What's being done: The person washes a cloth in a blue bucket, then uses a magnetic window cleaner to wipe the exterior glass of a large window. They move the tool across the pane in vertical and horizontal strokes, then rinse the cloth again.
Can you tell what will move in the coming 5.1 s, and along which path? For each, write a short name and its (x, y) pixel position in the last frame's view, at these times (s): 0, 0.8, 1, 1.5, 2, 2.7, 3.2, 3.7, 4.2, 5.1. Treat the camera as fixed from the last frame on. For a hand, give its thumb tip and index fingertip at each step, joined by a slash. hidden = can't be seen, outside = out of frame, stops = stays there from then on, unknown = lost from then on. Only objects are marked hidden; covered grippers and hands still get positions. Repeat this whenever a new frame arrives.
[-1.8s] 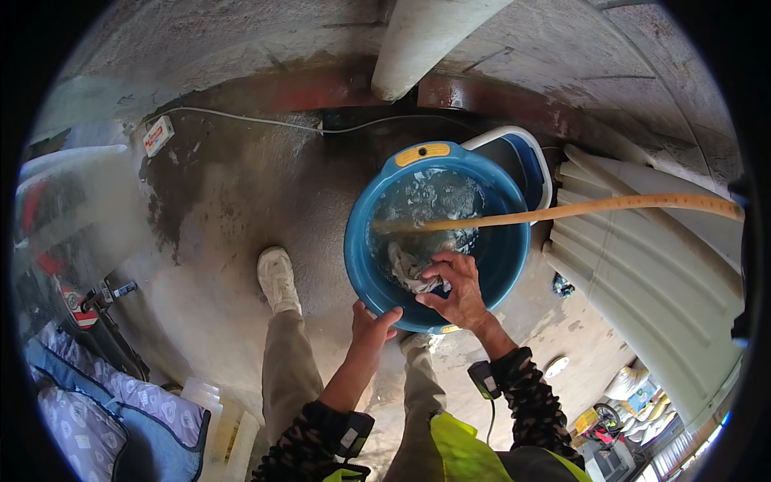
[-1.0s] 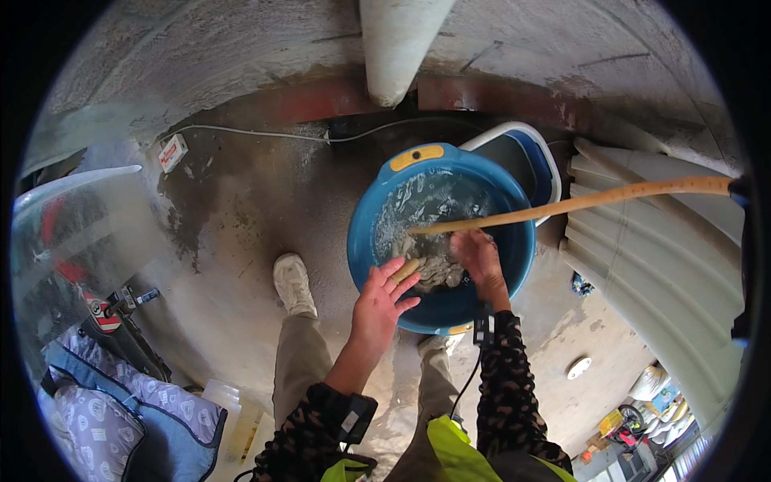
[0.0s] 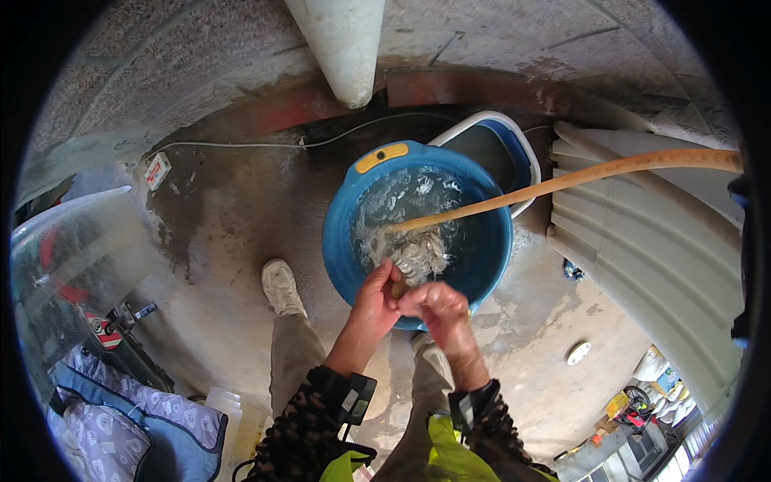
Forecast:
orange rubber hose: (560, 183) (560, 183) (560, 183) (575, 180) (591, 165) (591, 165) (591, 165) (591, 165) (591, 165) (605, 277)
left hand: (382, 256)/(392, 278) (415, 287)/(434, 303) (428, 281)/(437, 278) (367, 300)/(405, 299) (372, 308)/(406, 306) (422, 349)/(442, 353) (430, 356)/(447, 360) (429, 355)/(449, 355) (429, 353)/(449, 350) (409, 356)/(429, 348)
right hand: (432, 292)/(416, 298) (434, 285)/(391, 289) (409, 289)/(387, 289) (453, 237)/(446, 218) (597, 274)/(596, 239) unknown

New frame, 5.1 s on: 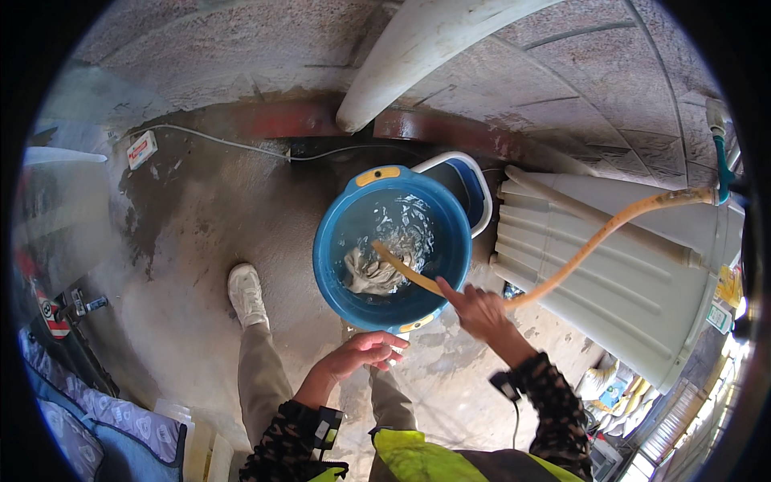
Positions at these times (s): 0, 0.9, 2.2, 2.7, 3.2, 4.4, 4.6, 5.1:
blue plastic basin: (392, 249) (392, 249) (388, 250) (386, 250) (387, 251) (441, 337) (482, 363) (532, 393)
grey-beige cloth: (376, 271) (369, 270) (394, 269) (377, 247) (352, 281) stops
orange rubber hose: (548, 284) (564, 187) (564, 187) (564, 187) (564, 187) (564, 187) (564, 187) hidden
left hand: (390, 349)/(404, 344) (358, 317)/(369, 315) (334, 281)/(306, 268) (329, 281)/(304, 267) (327, 278)/(304, 264) (404, 309)/(396, 293) (474, 339)/(467, 324) (547, 370)/(539, 363)
right hand: (461, 304)/(441, 279) (378, 271)/(380, 259) (408, 284)/(411, 273) (388, 264)/(390, 255) (428, 279)/(436, 257) (469, 361)/(471, 360) (493, 390)/(495, 390) (524, 419)/(521, 420)

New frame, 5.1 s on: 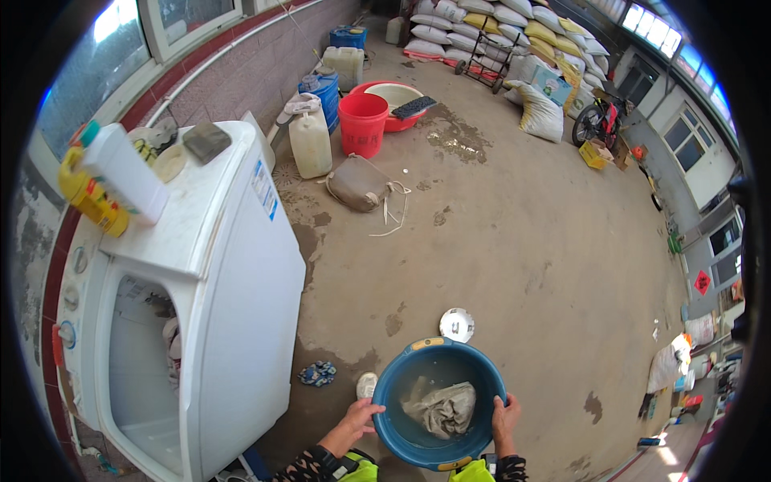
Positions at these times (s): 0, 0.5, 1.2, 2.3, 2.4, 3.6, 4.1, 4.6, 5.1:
blue plastic basin: (438, 404) (456, 282) (421, 204) (432, 212) stops
grey-beige cloth: (441, 407) (441, 407) (441, 407) (429, 222) (428, 230) (434, 233) (432, 233) (430, 214) (426, 232)
left hand: (383, 407)/(382, 402) (408, 288)/(400, 291) (392, 229)/(385, 236) (428, 239)/(421, 246) (436, 239)/(431, 244) (424, 210)/(422, 209) (427, 216)/(426, 209) (429, 220)/(426, 218) (421, 234)/(419, 234)
right hand: (496, 398)/(499, 395) (508, 286)/(506, 294) (463, 198)/(461, 208) (438, 217)/(434, 211) (435, 225)/(432, 221) (441, 242)/(427, 238) (433, 226)/(431, 224) (432, 216)/(428, 214) (431, 238)/(419, 235)

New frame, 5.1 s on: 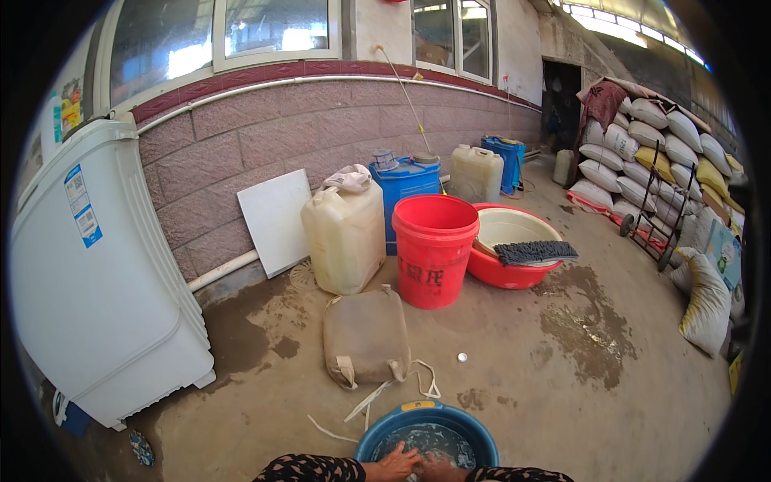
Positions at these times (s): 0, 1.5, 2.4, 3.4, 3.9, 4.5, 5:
grey-beige cloth: (419, 471) (420, 455) (435, 449) (424, 467) (420, 467) stops
left hand: (404, 471)/(401, 469) (404, 478)/(417, 434) (432, 447)/(437, 434) outside/(428, 453) (403, 471)/(411, 457) (402, 470)/(407, 455) (410, 474)/(417, 452)
right hand: outside/(410, 467) (429, 471)/(425, 461) (448, 457)/(447, 453) (432, 449)/(434, 456) (427, 447)/(420, 450) (422, 447)/(417, 442) (418, 444)/(409, 449)

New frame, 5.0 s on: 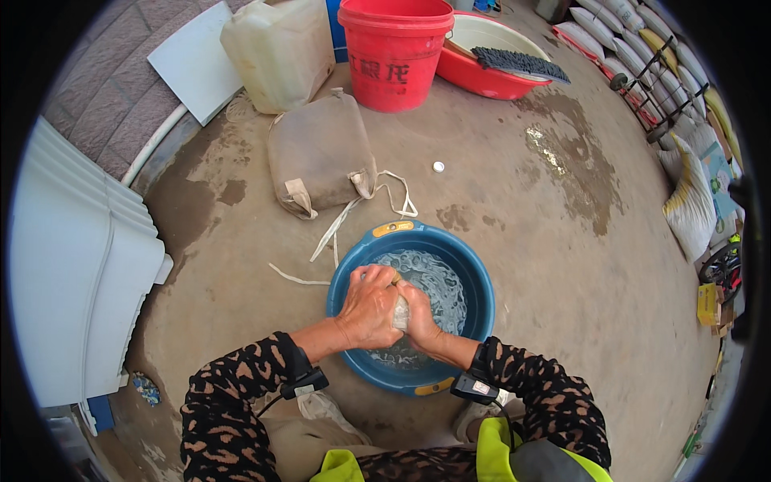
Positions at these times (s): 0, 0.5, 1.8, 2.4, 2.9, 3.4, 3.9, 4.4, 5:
grey-beige cloth: (400, 313) (394, 303) (522, 317) (605, 265) (651, 227) (678, 258) (704, 320) (698, 255) (642, 133)
left hand: (396, 325)/(400, 294) (390, 319)/(392, 285) (353, 380)/(334, 364) unknown
right hand: (400, 283)/(390, 290) (391, 270)/(370, 283) (576, 257)/(560, 247) (658, 214)/(652, 225) (692, 198)/(691, 210) (725, 228)/(723, 241) unknown

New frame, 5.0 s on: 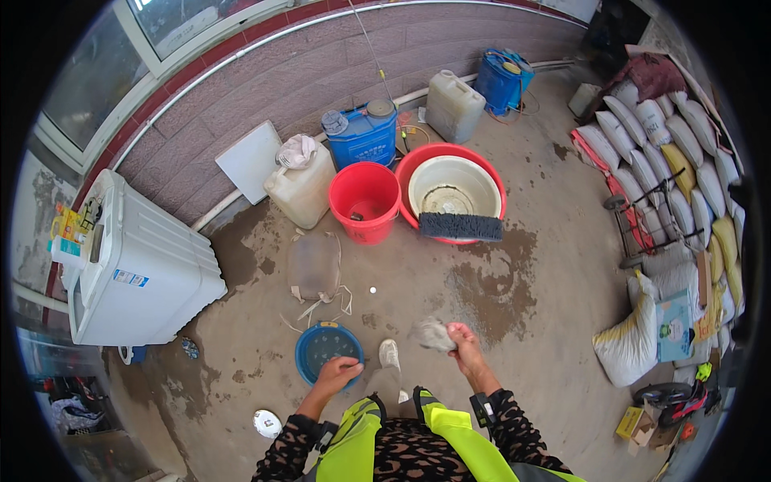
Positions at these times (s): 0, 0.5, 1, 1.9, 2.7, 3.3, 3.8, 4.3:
grey-beige cloth: (434, 335) (407, 306) (419, 266) (392, 269) (397, 283) (381, 233) (378, 222) (378, 222)
left hand: (359, 371)/(354, 363) (406, 318)/(401, 314) (419, 278)/(410, 282) (381, 268)/(381, 283) (399, 300)/(386, 312) (400, 310)/(393, 312) (404, 318)/(400, 319) (418, 322)/(414, 324)
right hand: (450, 328)/(447, 329) (413, 286)/(412, 289) (428, 255)/(423, 243) (426, 256)/(421, 245) (415, 261)/(404, 256) (392, 213)/(386, 212) (441, 243)/(442, 239) (458, 252)/(453, 224)

